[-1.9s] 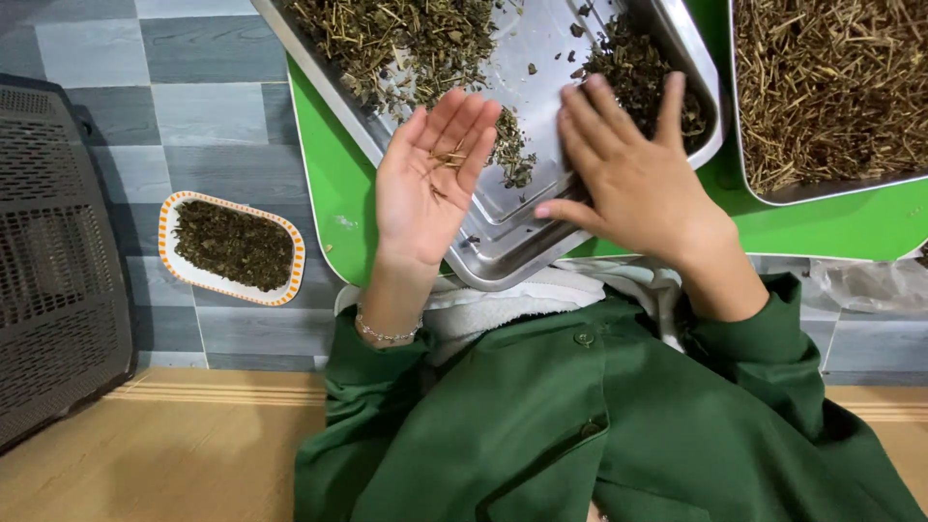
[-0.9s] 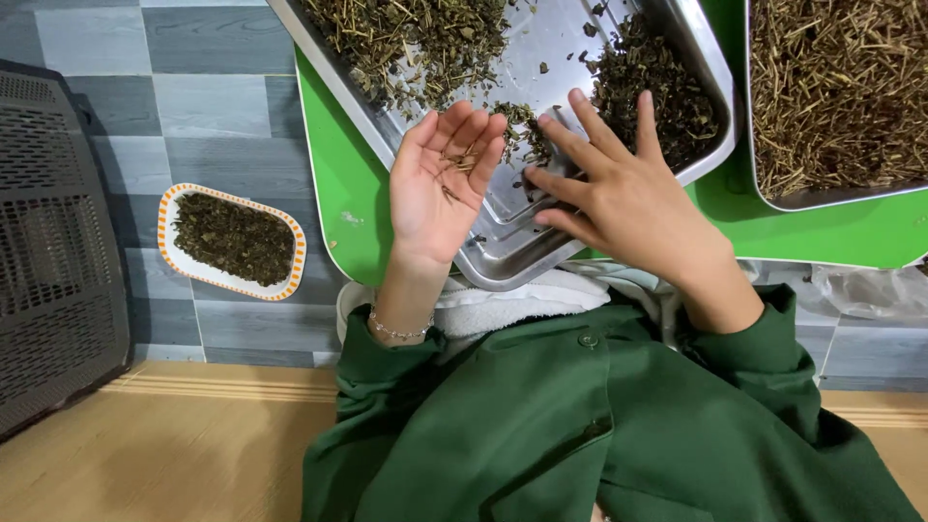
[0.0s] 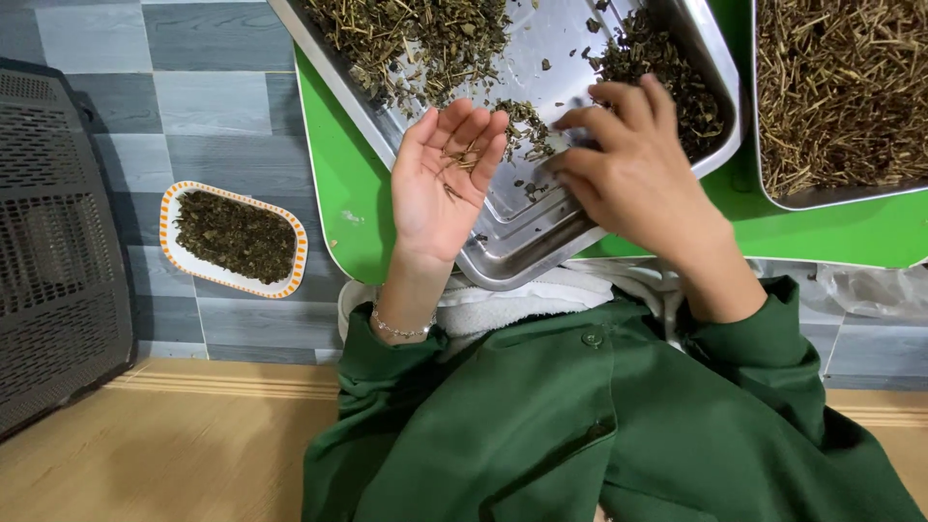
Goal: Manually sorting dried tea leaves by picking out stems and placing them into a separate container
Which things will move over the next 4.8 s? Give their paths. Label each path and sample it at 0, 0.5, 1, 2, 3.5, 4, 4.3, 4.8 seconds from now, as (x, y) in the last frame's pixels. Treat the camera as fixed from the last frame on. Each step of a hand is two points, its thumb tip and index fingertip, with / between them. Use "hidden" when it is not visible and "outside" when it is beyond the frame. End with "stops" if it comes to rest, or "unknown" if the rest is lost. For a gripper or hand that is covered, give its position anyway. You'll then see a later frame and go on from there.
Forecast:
small bunch of dried tea stems: (461, 164) (463, 163) (464, 163) (488, 171) (469, 165) stops
left hand: (431, 115)/(469, 105) (432, 114)/(469, 105) (432, 116)/(469, 107) (471, 126)/(518, 109) (436, 120)/(481, 98) (428, 126)/(460, 99) (428, 129)/(462, 104) (434, 128)/(469, 106)
right hand: (556, 173)/(559, 164) (540, 149)/(553, 146) (539, 153)/(547, 149) (547, 145)/(561, 138) (546, 122)/(567, 112) (565, 143)/(564, 132) (572, 133)/(567, 125) (581, 120)/(591, 116)

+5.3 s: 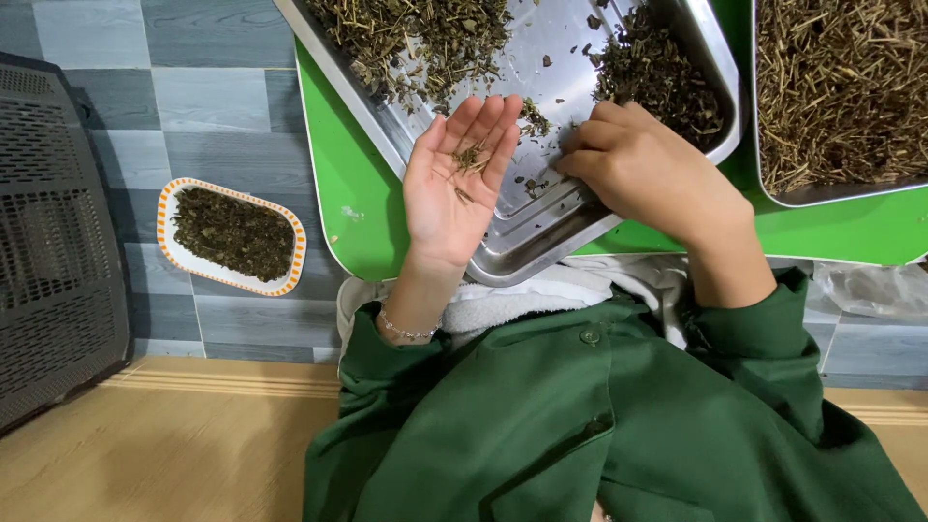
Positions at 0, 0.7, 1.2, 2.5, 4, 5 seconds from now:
left hand: (439, 120)/(477, 104) (465, 123)/(506, 103) (430, 122)/(465, 97) (444, 120)/(485, 105) (442, 122)/(486, 92) (456, 120)/(495, 98)
right hand: (568, 170)/(557, 162) (517, 135)/(480, 130) (543, 137)/(545, 132) (551, 136)/(552, 136) (519, 150)/(532, 145) (508, 149)/(501, 129)

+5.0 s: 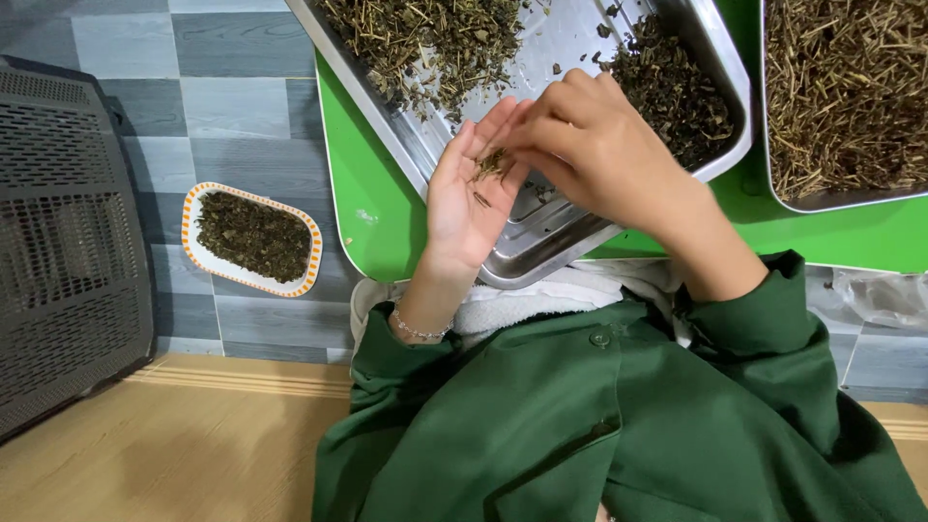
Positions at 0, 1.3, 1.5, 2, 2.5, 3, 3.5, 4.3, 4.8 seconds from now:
left hand: (469, 125)/(508, 104) (442, 132)/(470, 111) (442, 130)/(473, 110) (442, 129)/(471, 109) (442, 128)/(470, 109) (459, 123)/(502, 96) (456, 124)/(495, 102) (454, 125)/(492, 104) (452, 125)/(488, 107)
right hand: (519, 153)/(513, 133) (545, 133)/(572, 137) (546, 137)/(557, 137) (563, 119)/(567, 116) (550, 129)/(572, 132) (523, 143)/(524, 135) (561, 117)/(563, 114) (575, 132)/(576, 126) (549, 112)/(579, 110)

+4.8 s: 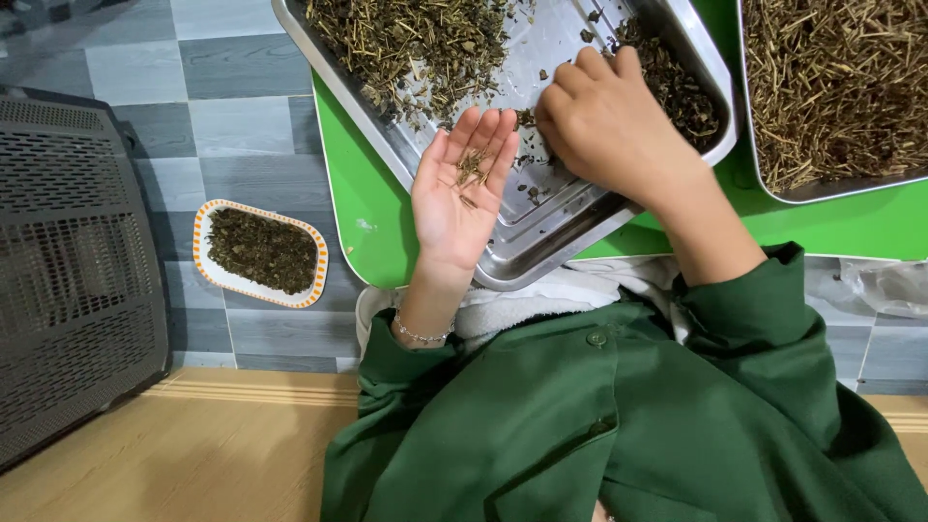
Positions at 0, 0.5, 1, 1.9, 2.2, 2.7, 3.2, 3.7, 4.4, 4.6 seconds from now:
left hand: (442, 134)/(475, 115) (432, 134)/(464, 106) (431, 135)/(458, 108) (430, 134)/(461, 110) (433, 135)/(461, 110) (451, 132)/(488, 111) (450, 133)/(492, 108) (440, 134)/(479, 108) (453, 131)/(498, 108) (452, 132)/(496, 108)
right hand: (535, 117)/(564, 113) (513, 108)/(510, 99) (526, 114)/(545, 111) (523, 133)/(541, 131) (523, 130)/(541, 125) (509, 145)/(504, 146) (535, 117)/(543, 111) (554, 97)/(554, 93) (542, 106)/(552, 101) (545, 105)/(556, 106)

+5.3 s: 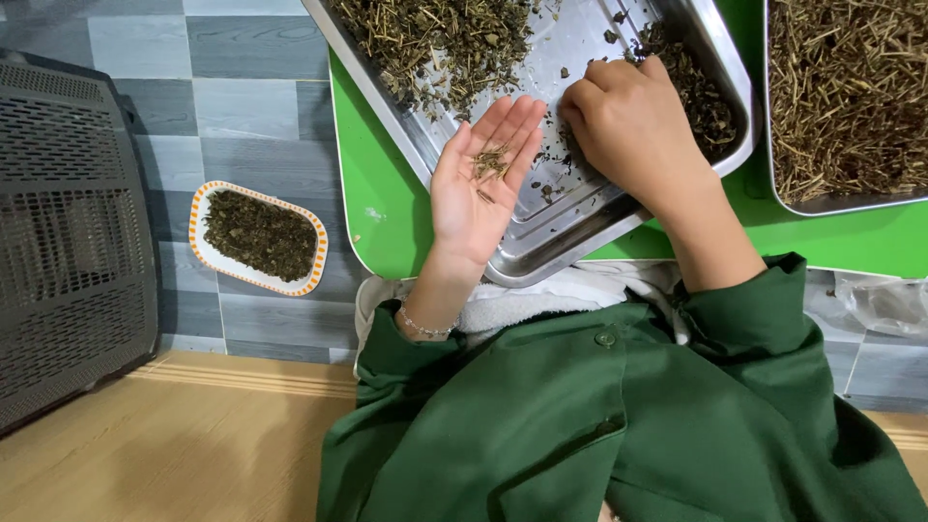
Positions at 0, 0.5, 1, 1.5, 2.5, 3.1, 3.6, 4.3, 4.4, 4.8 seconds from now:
small bunch of dried tea stems: (489, 164) (493, 167) (477, 159) (477, 159) (451, 157) (440, 155) (442, 154) (444, 155) (444, 154) (451, 153)
left hand: (467, 124)/(509, 101) (474, 123)/(518, 102) (448, 124)/(480, 97) (448, 125)/(484, 95) (419, 121)/(454, 92) (408, 121)/(434, 92) (408, 121)/(435, 96) (408, 120)/(440, 94) (408, 120)/(441, 96) (416, 119)/(451, 96)
right hand: (566, 101)/(584, 110) (519, 154)/(509, 148) (540, 129)/(555, 131) (517, 142)/(511, 133) (491, 153)/(496, 154) (515, 175)/(508, 169) (494, 161)/(502, 161) (511, 171)/(522, 164) (508, 165)/(523, 167) (484, 150)/(489, 149)

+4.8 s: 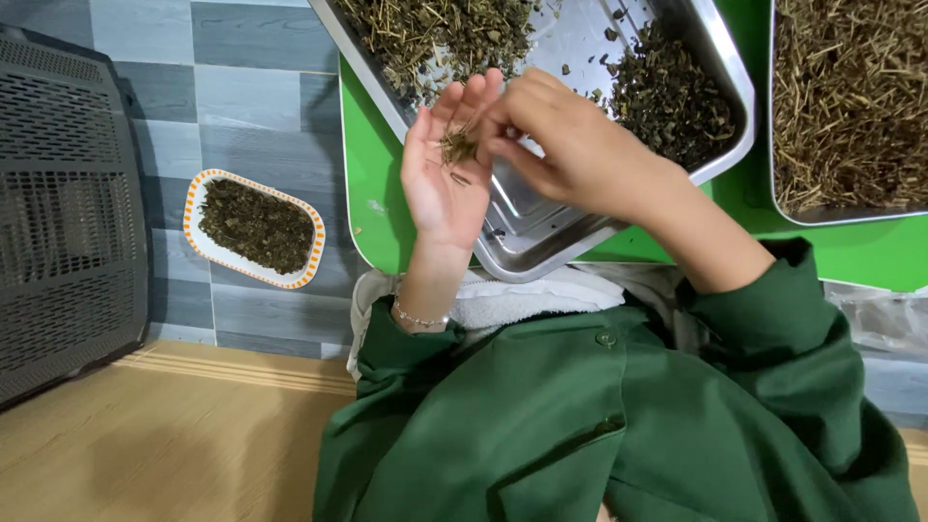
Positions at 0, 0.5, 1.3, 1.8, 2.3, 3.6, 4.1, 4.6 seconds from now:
left hand: (423, 111)/(460, 89) (417, 114)/(445, 89) (418, 112)/(447, 91) (421, 114)/(450, 95) (422, 115)/(450, 96) (419, 116)/(450, 98) (420, 116)/(450, 97) (412, 120)/(438, 94)
right hand: (491, 145)/(496, 143) (522, 154)/(499, 128) (579, 158)/(577, 106) (566, 169)/(565, 118) (578, 131)/(582, 118) (581, 126)/(542, 99) (534, 152)/(515, 114) (506, 129)/(517, 136)

